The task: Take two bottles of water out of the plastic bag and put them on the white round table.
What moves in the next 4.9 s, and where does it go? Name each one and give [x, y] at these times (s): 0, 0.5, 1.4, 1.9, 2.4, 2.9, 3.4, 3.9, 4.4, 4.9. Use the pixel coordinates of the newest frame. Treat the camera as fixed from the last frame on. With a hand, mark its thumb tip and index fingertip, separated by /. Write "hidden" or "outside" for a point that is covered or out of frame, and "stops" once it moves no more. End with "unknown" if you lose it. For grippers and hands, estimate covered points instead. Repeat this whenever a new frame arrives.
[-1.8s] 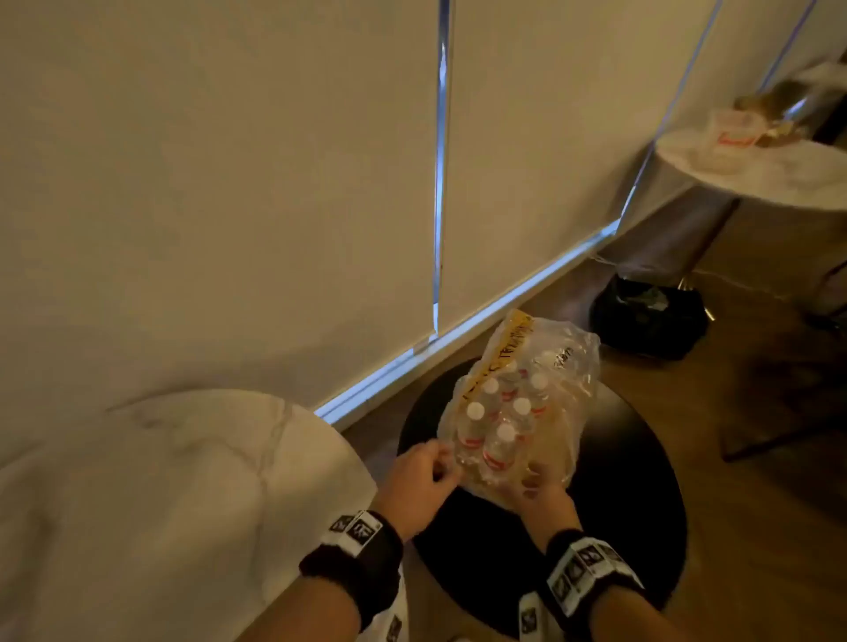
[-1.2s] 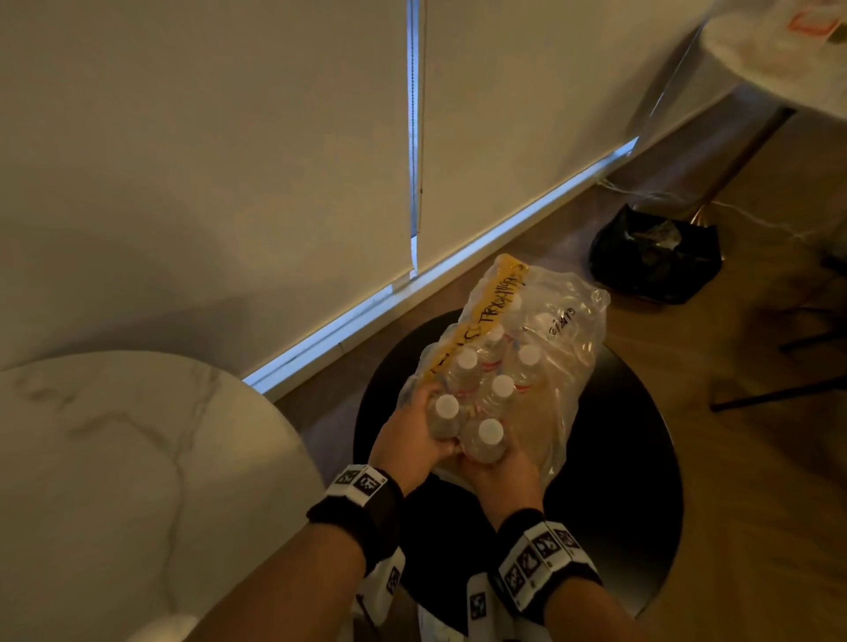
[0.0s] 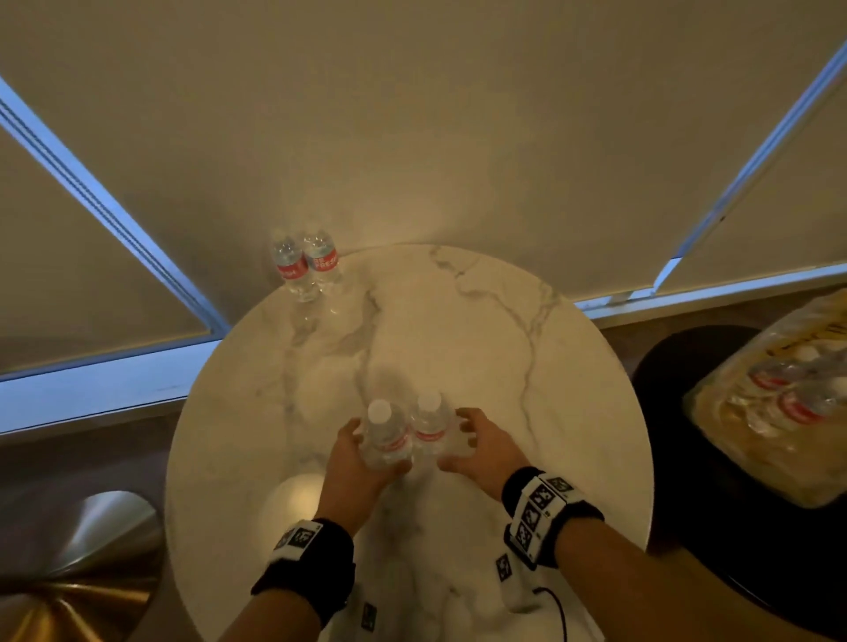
small water bottle with red label: [774, 375] [774, 375] [803, 384] [513, 507] [350, 472] stops
small water bottle with red label: [803, 404] [803, 404] outside [576, 519] [396, 471] stops
small water bottle with red label: [790, 365] [790, 365] [790, 365] [790, 365] [790, 365] [790, 365] [790, 365] [786, 370] [778, 391] [471, 547]
small water bottle with red label: [833, 390] [833, 390] [833, 390] [833, 390] [833, 390] [833, 390] [833, 390] [831, 394] [839, 412] [530, 546]
left hand: [409, 468]/[368, 425] [649, 450]/[636, 457] [832, 411]/[825, 370] [557, 542]/[525, 489] [381, 490]/[351, 455] [410, 553]/[397, 558] [781, 431]/[771, 434] [835, 386]/[815, 361] [834, 416]/[805, 371] [516, 572]/[487, 532]
right hand: [435, 462]/[456, 415] [766, 443]/[769, 455] [827, 412]/[843, 400] [542, 547]/[557, 502] [375, 500]/[401, 469] [506, 518]/[518, 520] [823, 411]/[822, 422] [813, 385]/[829, 379] [807, 412]/[822, 398] [502, 585]/[514, 537]

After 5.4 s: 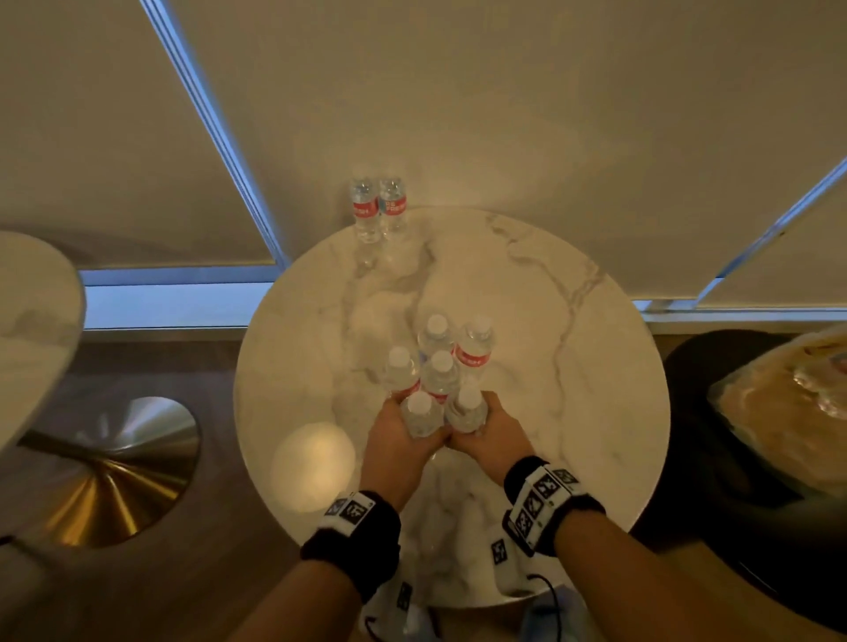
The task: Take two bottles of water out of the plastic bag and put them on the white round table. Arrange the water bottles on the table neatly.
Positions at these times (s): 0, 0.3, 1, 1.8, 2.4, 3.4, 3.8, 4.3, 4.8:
small water bottle with red label: [435, 339] [435, 339] [435, 339] [435, 339] [435, 339] [435, 339] [435, 339] [437, 347] [429, 226]
small water bottle with red label: [474, 347] [474, 347] [474, 347] [474, 347] [474, 347] [474, 347] [474, 347] [478, 344] [467, 227]
small water bottle with red label: outside outside outside outside [811, 437] [458, 475] [442, 482] stops
small water bottle with red label: outside outside outside outside outside [501, 459] [494, 456] stops
left hand: [458, 421]/[432, 401] [454, 480]/[429, 488] [818, 404]/[812, 410] outside outside [492, 483]/[462, 436] [361, 424]/[356, 413] [444, 333]/[444, 317] [429, 201]/[435, 191]
right hand: [442, 435]/[466, 400] [520, 450]/[528, 440] outside outside outside [479, 490]/[498, 429] [529, 377]/[532, 361] [472, 319]/[483, 311] [466, 203]/[470, 194]

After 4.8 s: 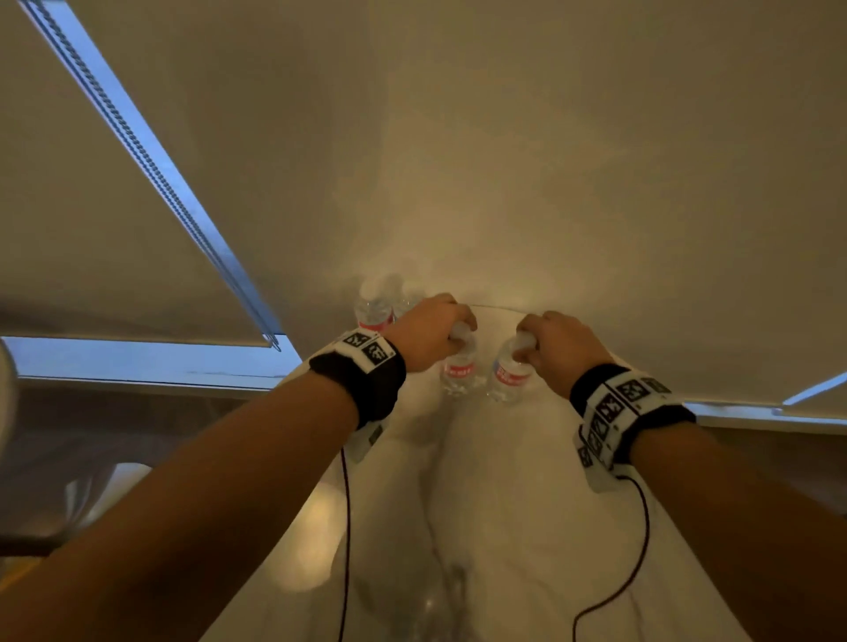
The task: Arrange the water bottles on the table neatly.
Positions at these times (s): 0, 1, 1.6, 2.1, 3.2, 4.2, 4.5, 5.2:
small water bottle with red label: [459, 361] [446, 309] stops
small water bottle with red label: [512, 367] [483, 313] stops
small water bottle with red label: hidden hidden [399, 630] [373, 376] [363, 349] stops
small water bottle with red label: hidden hidden outside [412, 385] [403, 356] stops
small water bottle with red label: outside outside outside outside outside [451, 393] [441, 360] [441, 357]
small water bottle with red label: outside outside outside outside outside [492, 389] [479, 358] [481, 355]
left hand: [462, 347]/[471, 328] [435, 379]/[438, 357] outside/[410, 600] [371, 368]/[378, 349] outside/[403, 625] [450, 388]/[462, 369] [436, 343]/[451, 330] [463, 496]/[481, 453]
right hand: [517, 354]/[521, 335] [495, 385]/[502, 347] outside/[453, 618] [411, 372]/[412, 352] outside/[465, 630] [494, 382]/[496, 365] [480, 340]/[479, 324] [532, 531]/[526, 488]

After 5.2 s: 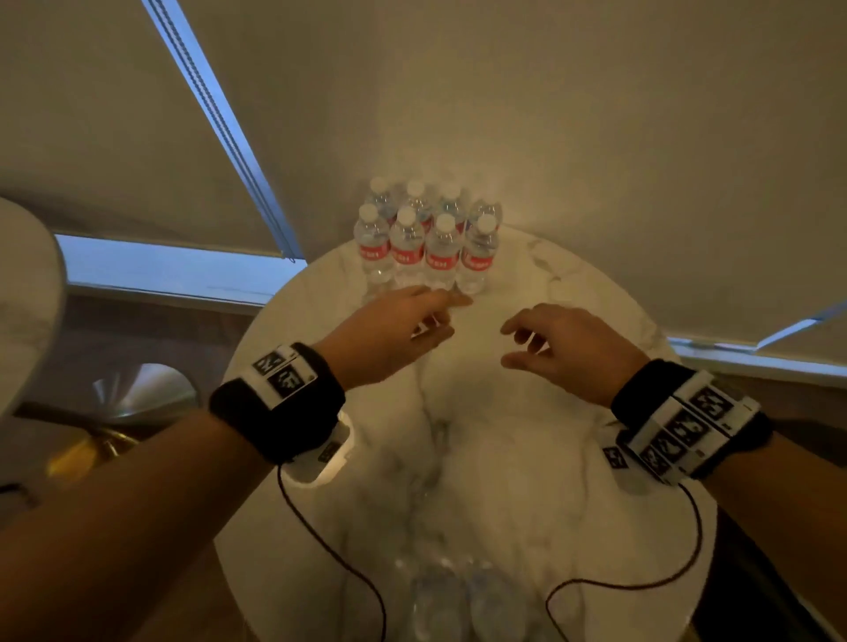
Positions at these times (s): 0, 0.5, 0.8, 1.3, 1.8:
small water bottle with red label: [439, 602] [443, 621] [463, 561] [491, 347] [494, 331]
small water bottle with red label: [498, 602] [500, 629] [512, 556] [531, 258] [520, 226]
left hand: [451, 329]/[469, 302] outside/[479, 634] [471, 597]/[483, 557] [506, 339]/[515, 319] [512, 320]/[520, 299]
right hand: [503, 360]/[503, 336] outside/[484, 615] [516, 575]/[511, 543] [534, 237]/[538, 225] [528, 227]/[540, 192]

